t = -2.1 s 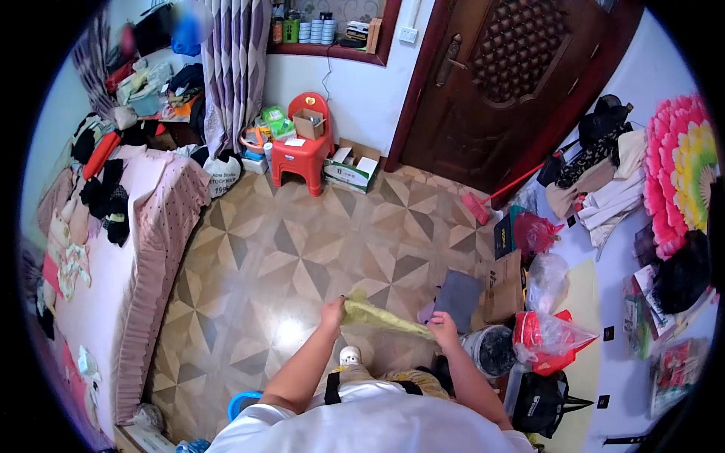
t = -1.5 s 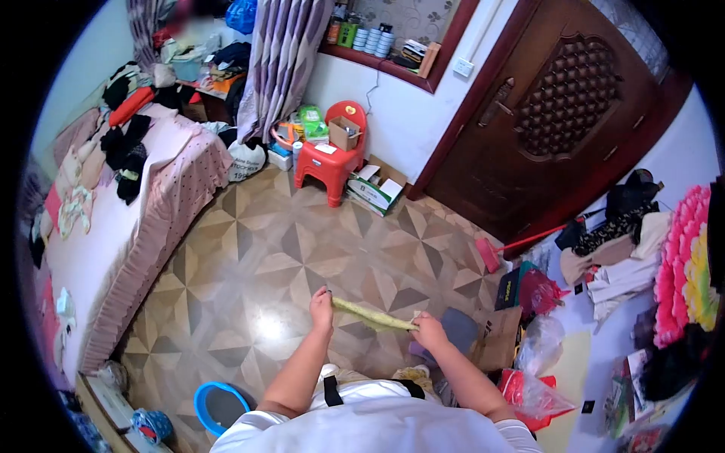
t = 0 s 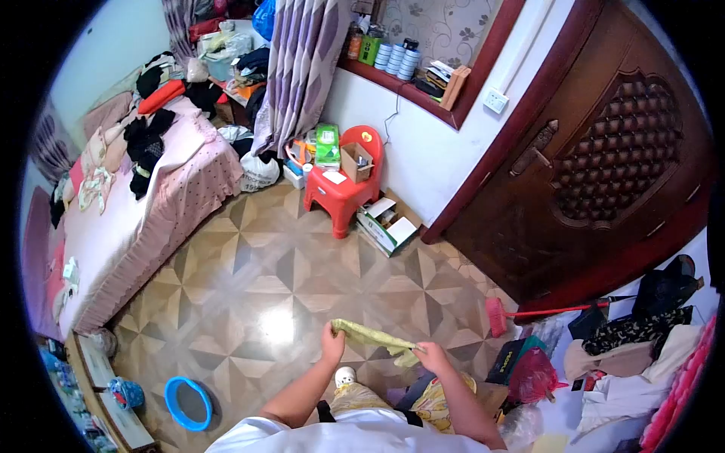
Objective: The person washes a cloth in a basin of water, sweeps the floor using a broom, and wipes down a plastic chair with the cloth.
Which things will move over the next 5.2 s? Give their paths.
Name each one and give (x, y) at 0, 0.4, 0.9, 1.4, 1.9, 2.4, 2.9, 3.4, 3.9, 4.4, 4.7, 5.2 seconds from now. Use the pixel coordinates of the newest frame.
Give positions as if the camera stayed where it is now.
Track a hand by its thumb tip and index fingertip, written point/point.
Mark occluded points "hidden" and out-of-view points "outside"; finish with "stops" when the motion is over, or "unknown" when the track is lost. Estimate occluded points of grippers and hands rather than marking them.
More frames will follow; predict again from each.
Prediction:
yellow-green cloth: (376, 337) (339, 326) (350, 307) (356, 248) (341, 226) (296, 217) (329, 200) (323, 214) (326, 223) (340, 227) (334, 213) (323, 192)
left hand: (341, 332)/(337, 324) (304, 334)/(301, 329) (315, 315)/(313, 311) (333, 263)/(328, 260) (315, 238)/(312, 236) (271, 229)/(271, 228) (309, 206)/(308, 209) (304, 221)/(301, 223) (317, 233)/(313, 227) (338, 232)/(337, 235) (331, 207)/(335, 213) (326, 194)/(322, 195)
right hand: (415, 351)/(417, 348) (383, 328)/(384, 324) (391, 306)/(391, 302) (391, 243)/(388, 242) (374, 217)/(372, 217) (330, 209)/(330, 209) (359, 196)/(358, 196) (346, 210)/(346, 208) (335, 215)/(336, 214) (346, 220)/(346, 216) (339, 220)/(337, 212) (365, 166)/(367, 176)

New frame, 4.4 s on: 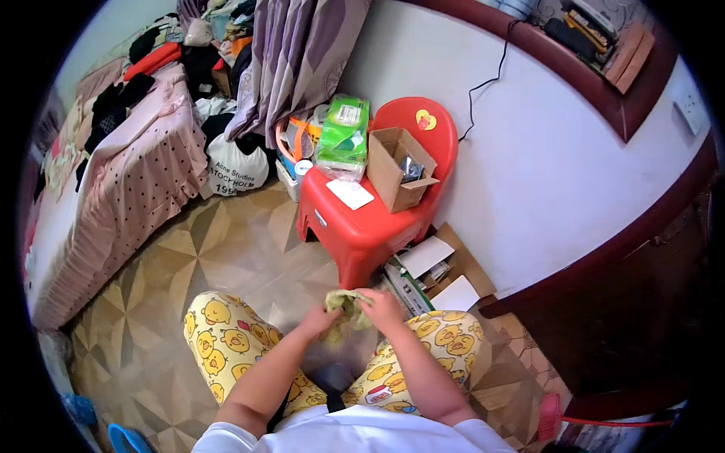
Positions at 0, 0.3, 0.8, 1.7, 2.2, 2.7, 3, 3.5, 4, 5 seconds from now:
yellow-green cloth: (346, 309) (334, 284) (319, 229) (337, 235) (327, 234) (318, 227) (309, 222) (307, 227) (309, 224) (328, 228)
small open brown cardboard box: (400, 169) (400, 169) (388, 165) (461, 272) (443, 258) stops
green tissue pack: (343, 136) (343, 136) (343, 136) (343, 136) (343, 136) (343, 136) (340, 133) (309, 116) (317, 126) (320, 126)
left hand: (342, 315)/(339, 317) (328, 270)/(337, 281) (320, 233)/(313, 234) (338, 236)/(329, 237) (327, 237)/(319, 237) (321, 238)/(315, 241) (316, 231)/(311, 234) (316, 235)/(311, 237) (317, 233)/(313, 235) (317, 209)/(321, 212)
right hand: (361, 301)/(361, 291) (341, 305)/(340, 286) (420, 178)/(417, 198) (484, 303)/(481, 305) (482, 289)/(490, 292) (353, 184)/(374, 157) (330, 157)/(345, 132) (287, 127)/(305, 108) (294, 151)/(306, 128) (337, 233)/(330, 217)

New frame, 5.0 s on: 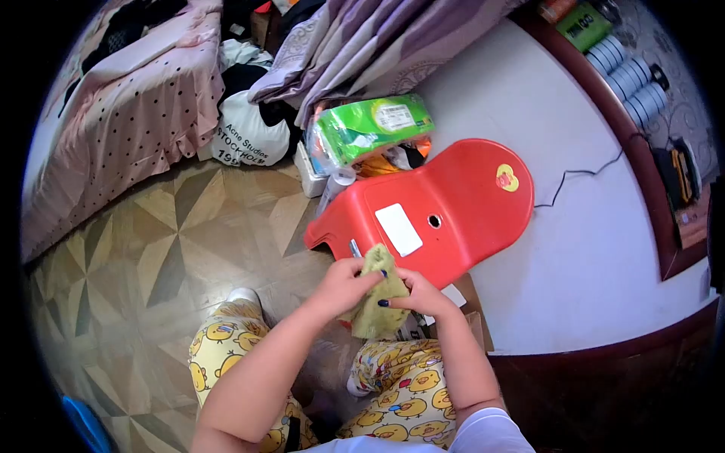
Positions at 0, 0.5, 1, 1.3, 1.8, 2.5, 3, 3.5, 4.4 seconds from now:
yellow-green cloth: (379, 294) (458, 272) (445, 261) stops
white paper card: (399, 229) (399, 229) (399, 229) (390, 248) (395, 278) (360, 286) (509, 325) hidden hidden
left hand: (381, 276)/(381, 277) (406, 303)/(405, 279) (408, 288)/(409, 269) (389, 286)/(393, 275) (378, 262)/(383, 257) (360, 294)/(363, 292) (380, 263)/(379, 264) (378, 254)/(368, 240) (383, 251)/(339, 244)
right hand: (391, 305)/(382, 277) (474, 287)/(479, 278) (457, 280)/(473, 269) (455, 279)/(473, 269) (449, 294)/(432, 271) (409, 293)/(393, 276) (518, 338)/(524, 332) (483, 333)/(489, 325) (453, 277)/(465, 265)

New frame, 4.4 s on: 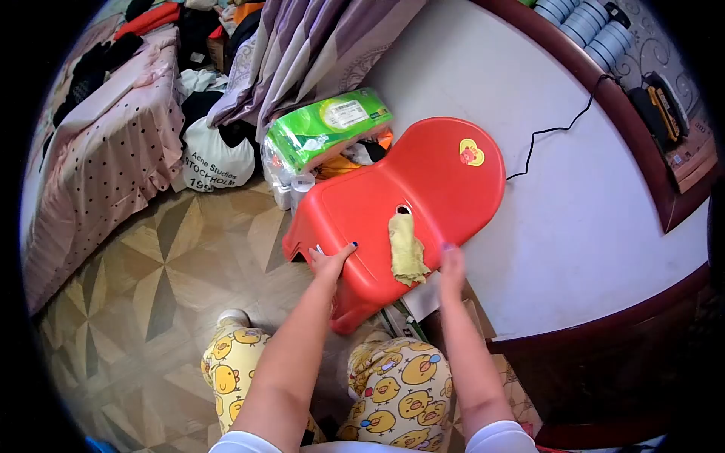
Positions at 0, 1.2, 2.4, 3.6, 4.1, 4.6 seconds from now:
yellow-green cloth: (406, 248) (406, 248) (406, 248) (105, 387) (106, 391) (93, 386)
red plastic chair: (393, 217) (256, 293) (102, 341) (101, 407) stops
left hand: (352, 246)/(311, 247) (232, 379)/(209, 374) (118, 403)/(123, 434) (131, 448)/outside (110, 388)/(92, 394) (92, 374)/(76, 375)
right hand: (427, 261)/(439, 247) (333, 274)/(347, 235) (98, 298)/(115, 297) (85, 369)/(79, 356) (103, 321)/(99, 310) (115, 295)/(117, 290)

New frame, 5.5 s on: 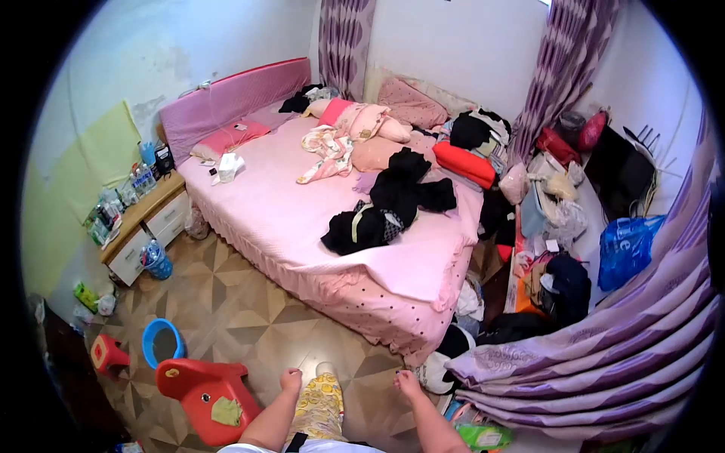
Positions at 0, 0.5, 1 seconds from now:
left hand: (299, 372)/(297, 372) (318, 297)/(316, 297) (329, 295)/(330, 298)
right hand: (398, 373)/(397, 372) (427, 331)/(429, 333) (432, 305)/(439, 310)

